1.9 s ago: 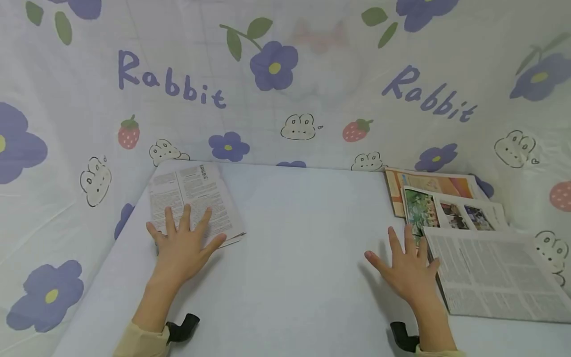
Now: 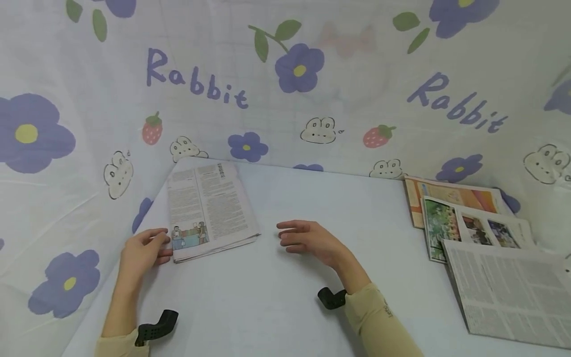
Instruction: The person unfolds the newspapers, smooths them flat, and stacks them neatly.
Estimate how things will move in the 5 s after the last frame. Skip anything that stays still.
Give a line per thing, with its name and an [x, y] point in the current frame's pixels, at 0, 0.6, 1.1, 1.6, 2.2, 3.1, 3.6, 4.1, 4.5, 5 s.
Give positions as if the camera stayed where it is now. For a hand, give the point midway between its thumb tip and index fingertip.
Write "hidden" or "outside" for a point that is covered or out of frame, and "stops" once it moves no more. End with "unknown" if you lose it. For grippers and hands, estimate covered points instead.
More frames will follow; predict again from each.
newspaper with red masthead: [211, 207] [211, 205] [210, 203] [214, 204] [222, 208] [243, 218] [265, 231] [284, 244] stops
left hand: [182, 227] [195, 227] [194, 227] [196, 226] [204, 230] [219, 238] [237, 249] [253, 260] stops
right hand: [286, 228] [271, 227] [265, 220] [261, 218] [264, 226] [281, 241] [302, 257] [322, 269] [325, 270] [325, 272]

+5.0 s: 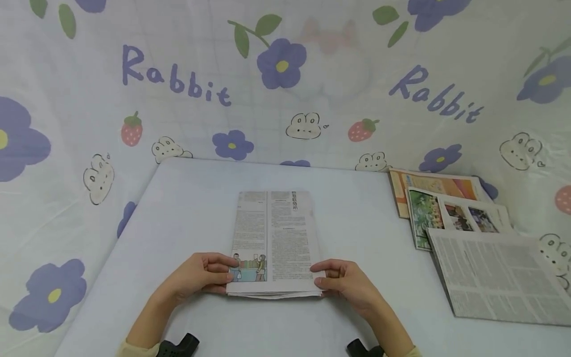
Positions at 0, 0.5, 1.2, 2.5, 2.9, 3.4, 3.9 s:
left hand: [245, 263] [247, 263] [248, 266] [243, 255] [288, 262] [311, 265] [306, 261]

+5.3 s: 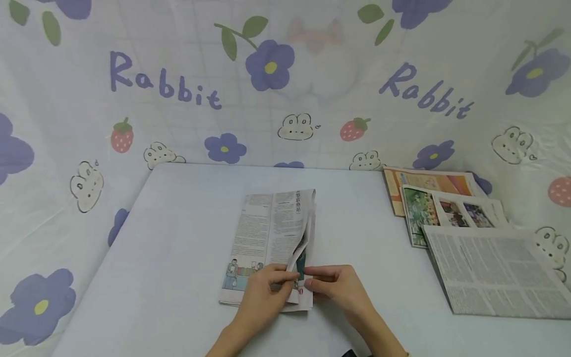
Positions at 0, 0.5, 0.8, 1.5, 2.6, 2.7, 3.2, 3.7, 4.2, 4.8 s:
newspaper with red masthead: [271, 246] [275, 245] [276, 245] [279, 244] [291, 244] [293, 243] [281, 242] [272, 241] stops
left hand: [301, 269] [296, 264] [297, 264] [296, 263] [285, 257] [281, 255] [234, 250] [205, 246] [201, 245] [202, 253]
right hand: [307, 267] [312, 267] [313, 266] [316, 264] [329, 258] [332, 256] [345, 256] [354, 256] [355, 258] [355, 261]

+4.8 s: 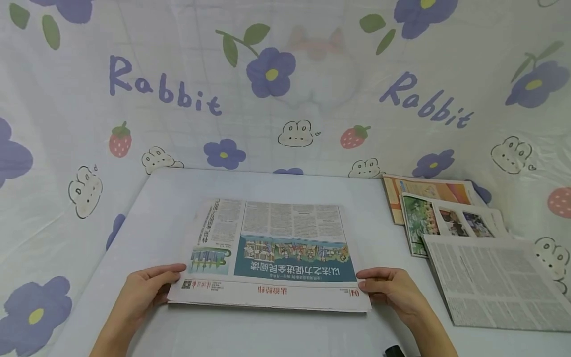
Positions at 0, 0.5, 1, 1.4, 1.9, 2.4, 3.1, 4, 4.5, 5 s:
left hand: [200, 260] [196, 261] [196, 260] [196, 259] [199, 263] [205, 267] [207, 269] [200, 264] [198, 262] [195, 259]
right hand: [354, 269] [354, 271] [354, 270] [354, 271] [354, 270] [353, 270] [353, 269] [355, 260] [355, 262] [356, 258]

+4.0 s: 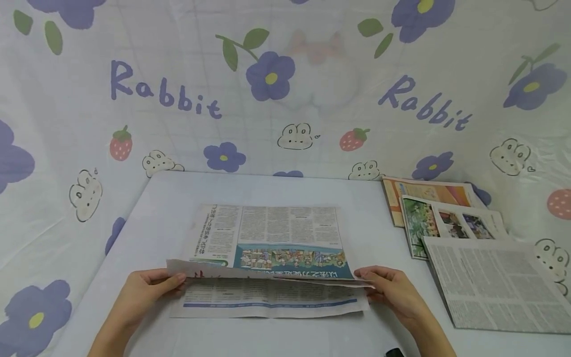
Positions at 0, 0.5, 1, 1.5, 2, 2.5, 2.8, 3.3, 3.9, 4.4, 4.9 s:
newspaper with red masthead: [271, 259] [269, 259] [266, 262] [270, 263] [274, 264] [274, 265] [274, 266] [272, 270] [271, 259] [272, 249] [273, 244]
left hand: [201, 267] [199, 265] [195, 262] [200, 261] [196, 259] [194, 257] [193, 253] [186, 247] [180, 220] [188, 215] [200, 215]
right hand: [356, 263] [356, 265] [357, 260] [362, 259] [366, 257] [368, 256] [371, 251] [375, 245] [374, 213] [372, 193] [366, 190]

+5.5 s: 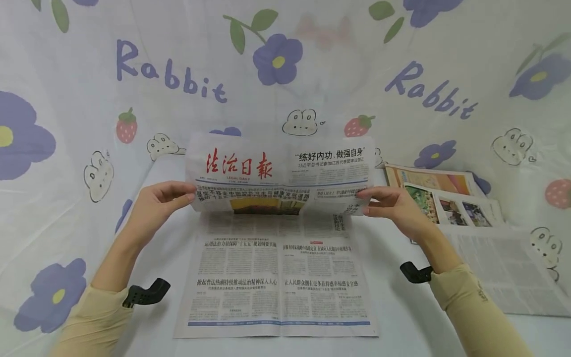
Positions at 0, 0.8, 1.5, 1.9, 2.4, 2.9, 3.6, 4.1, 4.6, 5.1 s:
left hand: [209, 193] [226, 195] [225, 203] [224, 206] [222, 207] [221, 205] [222, 205] [217, 200] [264, 234] [339, 255]
right hand: [359, 203] [348, 191] [346, 198] [346, 205] [346, 209] [346, 206] [347, 206] [349, 203] [368, 228] [368, 239]

